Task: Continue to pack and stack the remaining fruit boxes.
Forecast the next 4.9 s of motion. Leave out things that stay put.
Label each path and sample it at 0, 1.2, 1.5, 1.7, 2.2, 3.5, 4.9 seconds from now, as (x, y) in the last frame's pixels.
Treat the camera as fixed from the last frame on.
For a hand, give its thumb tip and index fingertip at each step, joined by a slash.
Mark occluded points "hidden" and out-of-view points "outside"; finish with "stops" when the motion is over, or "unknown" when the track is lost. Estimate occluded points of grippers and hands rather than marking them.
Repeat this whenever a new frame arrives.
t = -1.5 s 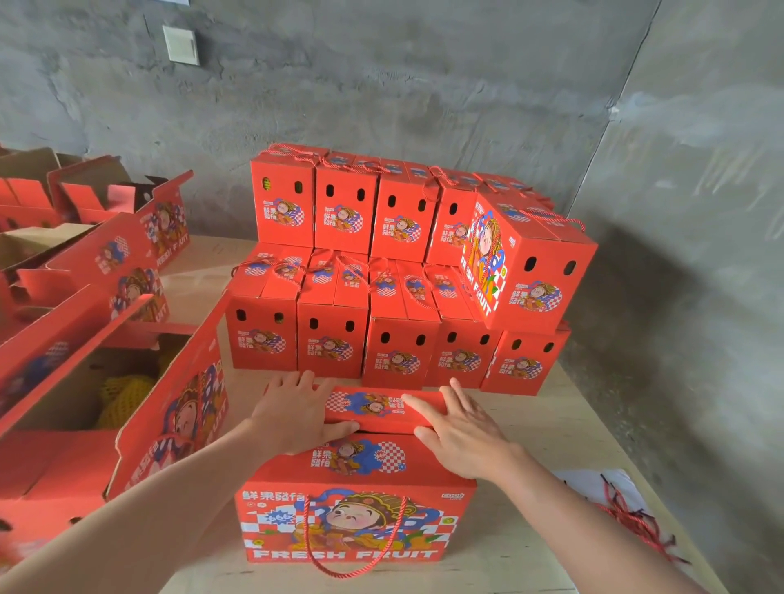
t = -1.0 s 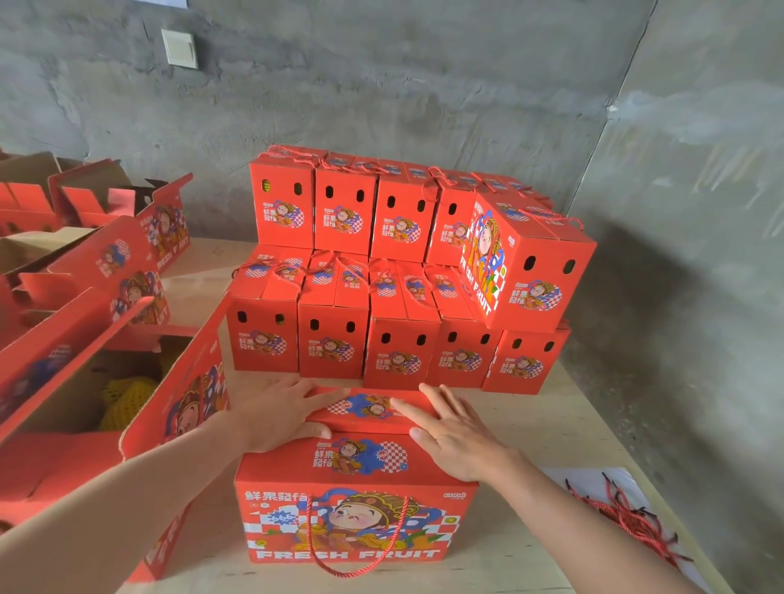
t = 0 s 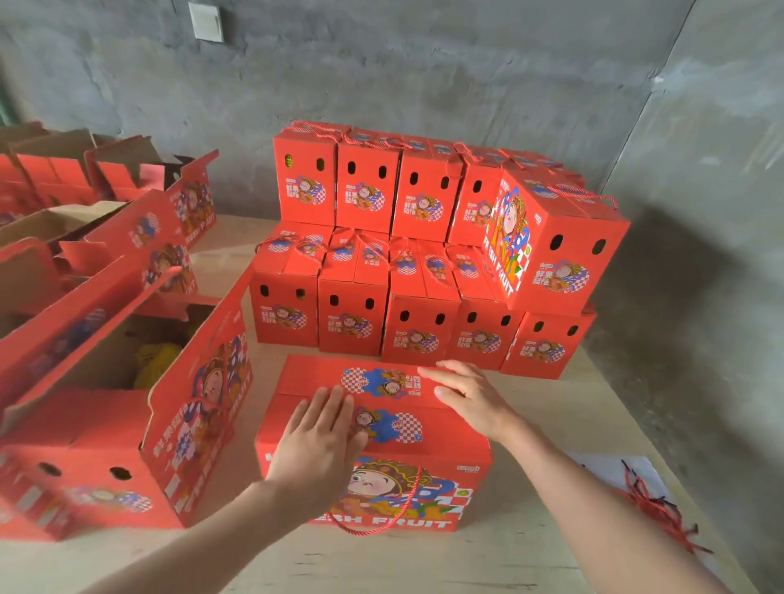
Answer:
red fruit gift box: (374, 443) (383, 447) (383, 457) (382, 468) (381, 415) (418, 291) (496, 230)
left hand: (361, 423)/(347, 384) (326, 416)/(350, 432) (336, 324)/(352, 341) (361, 304)/(355, 335) (355, 384)/(349, 341) (423, 322)/(420, 233) (463, 249)/(453, 220)
right hand: (437, 384)/(417, 367) (426, 406)/(415, 416) (395, 331)/(379, 335) (369, 339)/(346, 340) (374, 261)/(370, 263) (431, 83)/(429, 74) (478, 234)/(479, 188)

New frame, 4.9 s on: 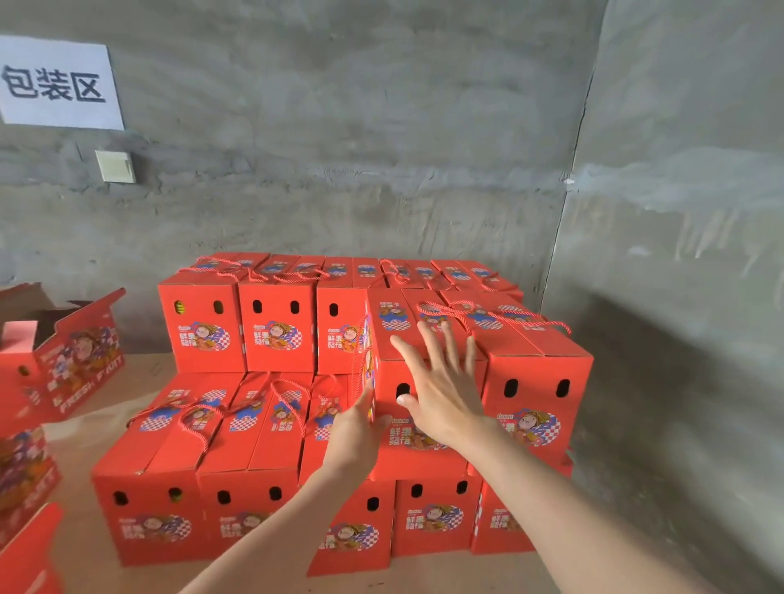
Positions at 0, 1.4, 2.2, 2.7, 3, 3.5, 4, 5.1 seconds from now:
red fruit gift box: (24, 557) outside outside outside outside outside outside outside
left hand: (384, 411)/(370, 371) outside outside outside outside outside outside outside
right hand: (400, 390)/(391, 334) outside outside outside outside outside outside outside

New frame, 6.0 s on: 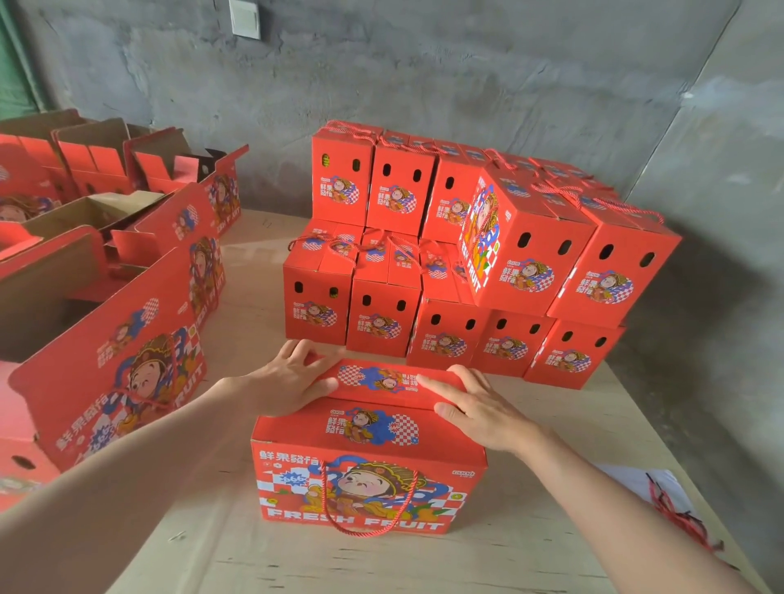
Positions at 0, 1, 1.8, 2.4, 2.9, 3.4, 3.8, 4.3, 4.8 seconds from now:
red fruit gift box: (368, 451) (365, 429) (372, 413) (375, 417) (372, 434) (359, 406) (360, 409) (366, 375) (428, 264)
left hand: (336, 380)/(344, 346) (352, 391)/(368, 367) (382, 388)/(379, 345) (322, 373)/(328, 381) (352, 279)/(334, 316) (338, 364)/(322, 327) (340, 391)/(315, 340) (399, 406)/(394, 344) (437, 316)/(427, 234)
right hand: (434, 402)/(418, 375) (429, 389)/(416, 369) (385, 432)/(408, 384) (412, 361)/(409, 361) (361, 314)/(347, 318) (360, 245)/(355, 248) (360, 290)/(354, 293) (392, 211)/(390, 211) (446, 103)/(464, 102)

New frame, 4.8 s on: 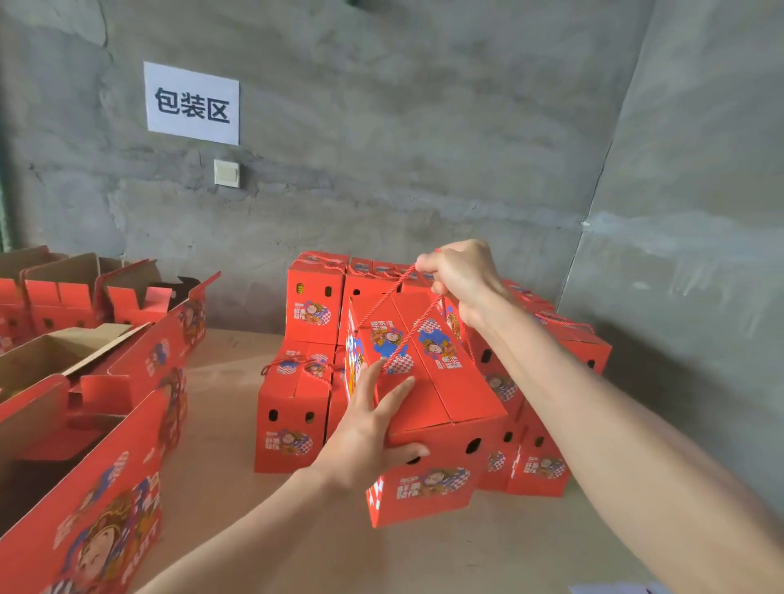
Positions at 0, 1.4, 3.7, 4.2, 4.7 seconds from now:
red fruit gift box: (423, 410) (431, 347) (425, 353) stops
red fruit gift box: (61, 496) (61, 496) hidden hidden outside
left hand: (426, 446)/(410, 368) (395, 366)/(388, 337) unknown
right hand: (417, 269)/(433, 273) (402, 334)/(399, 309) (465, 562)/(464, 545) unknown

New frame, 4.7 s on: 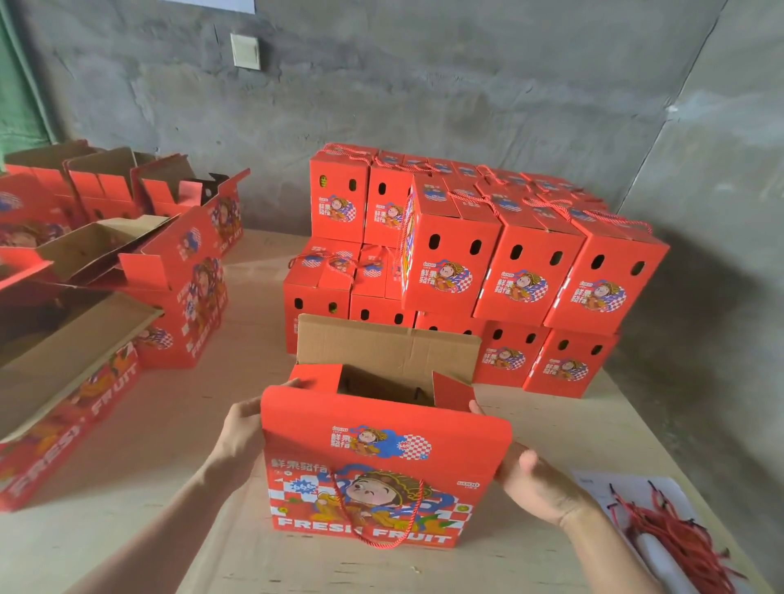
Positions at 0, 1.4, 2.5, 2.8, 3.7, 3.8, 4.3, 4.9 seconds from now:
left hand: (290, 411)/(304, 391) (296, 387)/(306, 397) (293, 396)/(297, 374) (292, 395)/(283, 328) (352, 403)/(348, 355) (347, 404)/(347, 357) (348, 396)/(353, 355) (382, 407)/(370, 362)
right hand: (509, 458)/(463, 408) (472, 414)/(464, 418) (461, 411)/(452, 412) (457, 411)/(458, 379) (445, 405)/(431, 382) (444, 407)/(433, 380) (444, 408)/(430, 375) (443, 408)/(421, 379)

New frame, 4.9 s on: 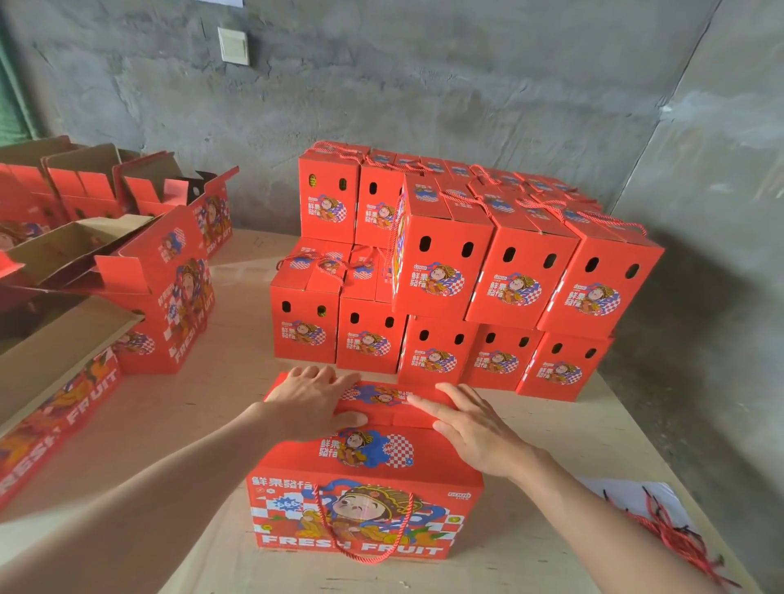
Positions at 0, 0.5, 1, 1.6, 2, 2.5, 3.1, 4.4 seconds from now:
red fruit gift box: (363, 474) (363, 472) (364, 473) (363, 472) (367, 472) (358, 445) (377, 456) (396, 472)
left hand: (369, 418)/(358, 369) (366, 416)/(368, 364) (346, 418)/(366, 377) (343, 400)/(361, 373) (368, 420)/(373, 379) (351, 388)/(371, 369) (374, 424)/(377, 395) (361, 390)/(361, 380)
right hand: (433, 417)/(410, 388) (413, 410)/(397, 382) (414, 422)/(389, 390) (414, 423)/(393, 387) (405, 433)/(386, 399) (411, 431)/(397, 395) (393, 445)/(390, 412) (354, 353)/(364, 368)

